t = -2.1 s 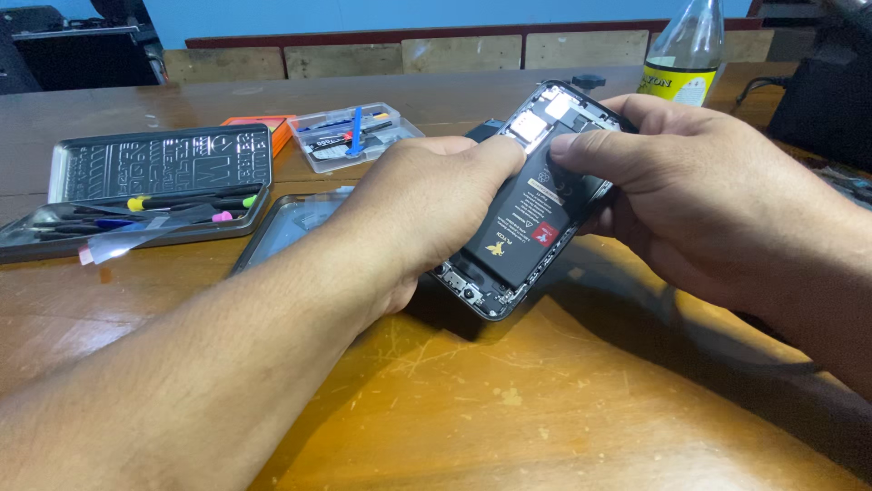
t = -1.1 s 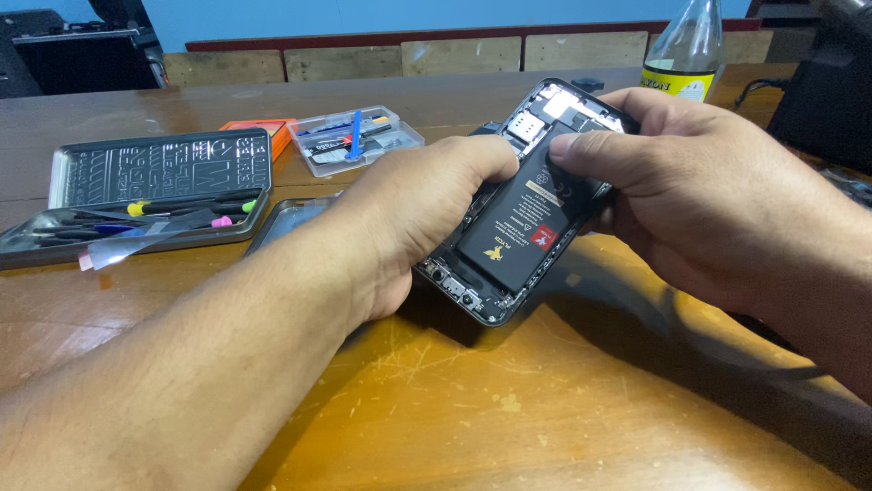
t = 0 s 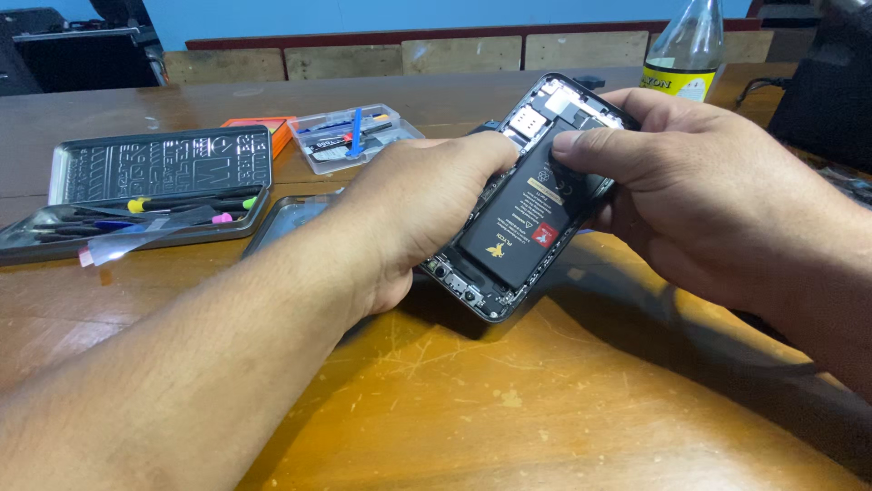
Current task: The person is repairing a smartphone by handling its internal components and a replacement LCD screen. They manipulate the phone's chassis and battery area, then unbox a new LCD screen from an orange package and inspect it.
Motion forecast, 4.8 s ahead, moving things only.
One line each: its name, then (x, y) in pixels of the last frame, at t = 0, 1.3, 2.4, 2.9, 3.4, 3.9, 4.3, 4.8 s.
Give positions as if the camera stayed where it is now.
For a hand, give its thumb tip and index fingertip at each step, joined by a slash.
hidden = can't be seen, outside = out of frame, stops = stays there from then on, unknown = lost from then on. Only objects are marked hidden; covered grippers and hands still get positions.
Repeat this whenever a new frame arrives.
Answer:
opened smartphone chassis with battery: (529, 198) (536, 202) (538, 203) (550, 204) (556, 206) (560, 212) stops
left hand: (511, 154)/(524, 183) (523, 161)/(539, 187) (520, 173)/(535, 196) (542, 199)/(539, 203) (569, 206)/(553, 203) (569, 216)/(563, 207) (569, 230)/(557, 221) (571, 227)/(561, 214)
right hand: (560, 129)/(539, 128) (563, 128)/(544, 128) (561, 139)/(551, 134) (575, 131)/(562, 139) (581, 128)/(561, 141) (569, 134)/(548, 134) (560, 146)/(543, 159) (555, 152)/(555, 166)

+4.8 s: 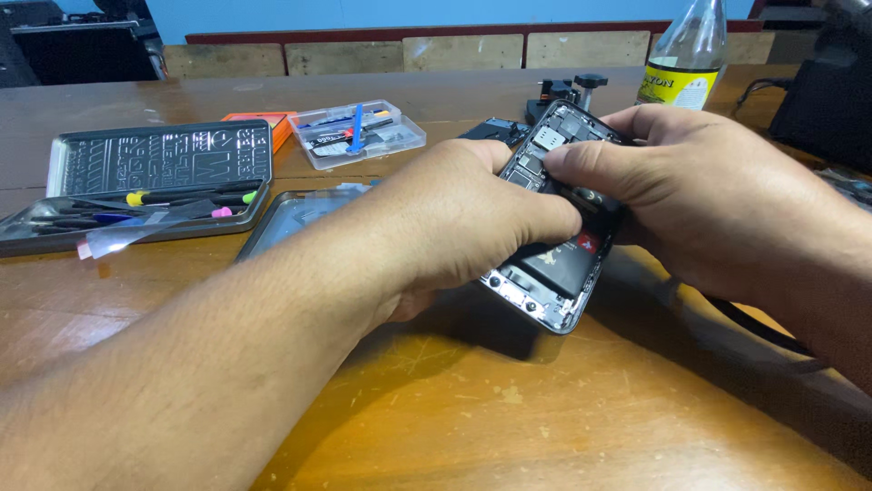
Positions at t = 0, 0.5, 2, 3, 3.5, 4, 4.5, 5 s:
opened smartphone chassis with battery: (561, 215) (557, 206) (564, 206) (566, 202) (564, 202) (565, 192) (568, 197) (568, 198)
right hand: (559, 151)/(559, 165) (566, 141)/(543, 123) (554, 147)/(535, 138) (568, 136)/(548, 133) (560, 141)/(543, 127) (568, 129)/(538, 119) (563, 141)/(539, 122) (562, 142)/(539, 131)

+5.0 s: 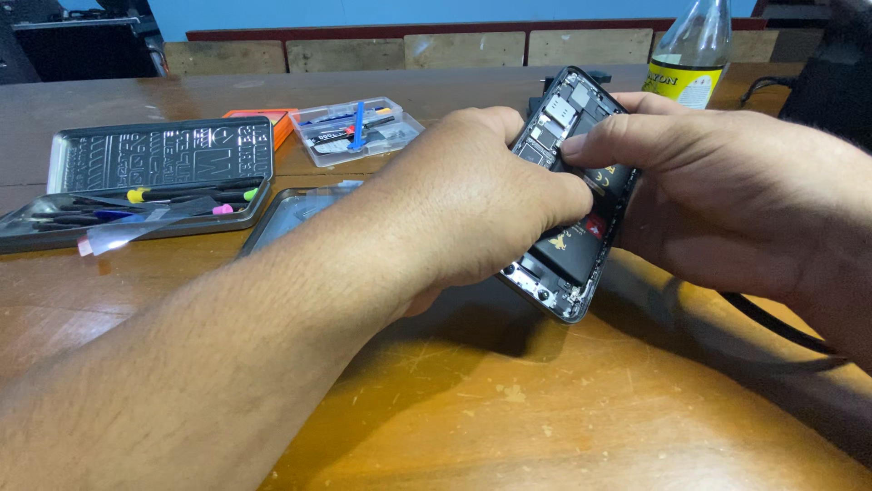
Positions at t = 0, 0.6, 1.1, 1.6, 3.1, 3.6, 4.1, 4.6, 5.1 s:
opened smartphone chassis with battery: (572, 195) (570, 201) (573, 204) (576, 208) (543, 222) (543, 212) (545, 208) (560, 203) (573, 206)
left hand: (588, 204)/(566, 192) (586, 214)/(569, 197) (601, 222)/(580, 203) (587, 221)/(578, 218) (529, 176)/(536, 210) (520, 175)/(543, 205) (523, 183)/(545, 210) (559, 188)/(567, 204) (572, 185)/(570, 207)
right hand: (566, 138)/(544, 127) (566, 147)/(546, 139) (568, 145)/(551, 137) (571, 149)/(557, 140) (557, 172)/(553, 140) (565, 161)/(550, 113) (577, 157)/(562, 107) (581, 139)/(565, 107) (576, 130)/(552, 127)

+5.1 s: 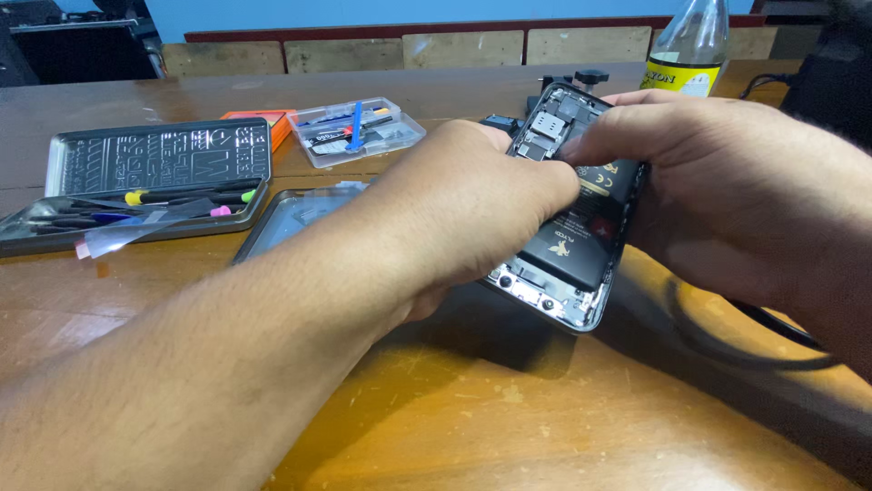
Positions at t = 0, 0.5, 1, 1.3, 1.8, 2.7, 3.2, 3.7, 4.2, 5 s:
opened smartphone chassis with battery: (570, 207) (570, 208) (569, 212) (565, 210) (566, 208) (555, 209) (536, 209) (535, 179) (533, 173) (548, 162)
left hand: (568, 186)/(567, 208) (571, 189)/(571, 203) (573, 195)/(573, 204) (570, 190)/(575, 201) (568, 190)/(567, 199) (546, 191)/(545, 210) (547, 195)/(543, 211) (527, 177)/(524, 186) (519, 178)/(525, 174) (517, 159)/(500, 156)
right hand: (572, 130)/(548, 128) (549, 142)/(527, 136) (545, 147)/(530, 140) (551, 147)/(532, 140) (556, 133)/(537, 130) (575, 136)/(543, 127) (581, 148)/(558, 127) (637, 112)/(589, 125) (603, 134)/(590, 142) (601, 135)/(597, 136)

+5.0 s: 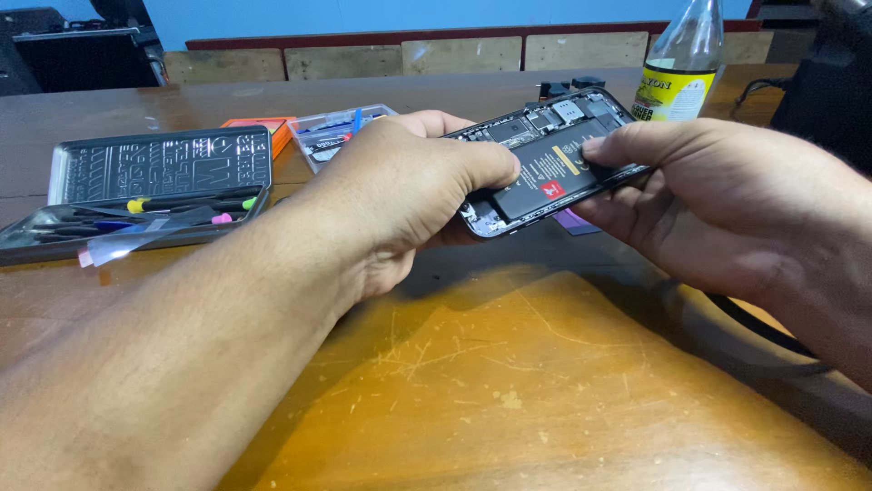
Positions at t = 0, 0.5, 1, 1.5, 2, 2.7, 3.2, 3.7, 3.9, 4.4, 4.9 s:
opened smartphone chassis with battery: (548, 164) (550, 165) (551, 163) (551, 167) (541, 189) (525, 240) (513, 254) (510, 256) (509, 259) stops
left hand: (516, 161)/(500, 159) (504, 160)/(508, 164) (502, 165)/(507, 157) (579, 234)/(491, 171) (562, 264)/(481, 166) (533, 304)/(484, 228) (522, 322)/(478, 233) (519, 322)/(466, 229) (518, 322)/(471, 221) (515, 326)/(471, 219) (493, 210)/(437, 156)
right hand: (600, 136)/(596, 138) (599, 144)/(593, 123) (606, 143)/(598, 133) (602, 144)/(592, 148) (589, 167)/(583, 157) (615, 182)/(598, 188) (615, 207)/(598, 205) (624, 205)/(590, 206) (620, 217)/(587, 212) (580, 201)/(570, 197) (545, 202)/(544, 182)

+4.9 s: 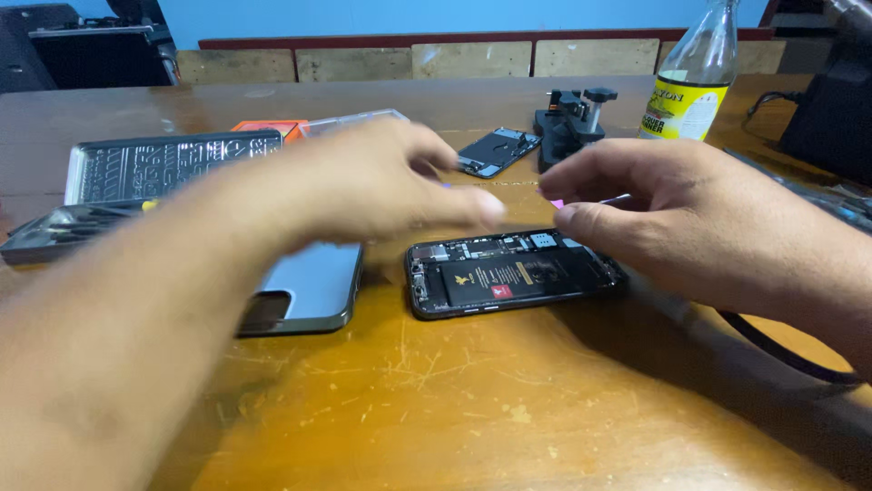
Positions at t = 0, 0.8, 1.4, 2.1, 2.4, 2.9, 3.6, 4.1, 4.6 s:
opened smartphone chassis with battery: (514, 273) (514, 273) (514, 273) (514, 273) (514, 273) (489, 249) (500, 236) (510, 224) (510, 224)
orange LCD screen box: (271, 131) (271, 131) (276, 137) (228, 67) (229, 45) (341, 63) (618, 267) (555, 345) (555, 345)
left hand: (499, 221)/(444, 165) (260, 111)/(211, 89) (263, 114)/(203, 85) (263, 77)/(202, 59) (270, 40)/(222, 25) (371, 5)/(356, 16) (597, 372)/(563, 167) (566, 389)/(563, 242) (488, 161)/(481, 165)
right hand: (551, 214)/(551, 193) (583, 167)/(571, 176) (569, 181)/(556, 189) (547, 208)/(546, 193) (533, 282)/(528, 194) (500, 277)/(484, 201) outside/(773, 12) (682, 68)/(629, 9) (538, 178)/(497, 96)

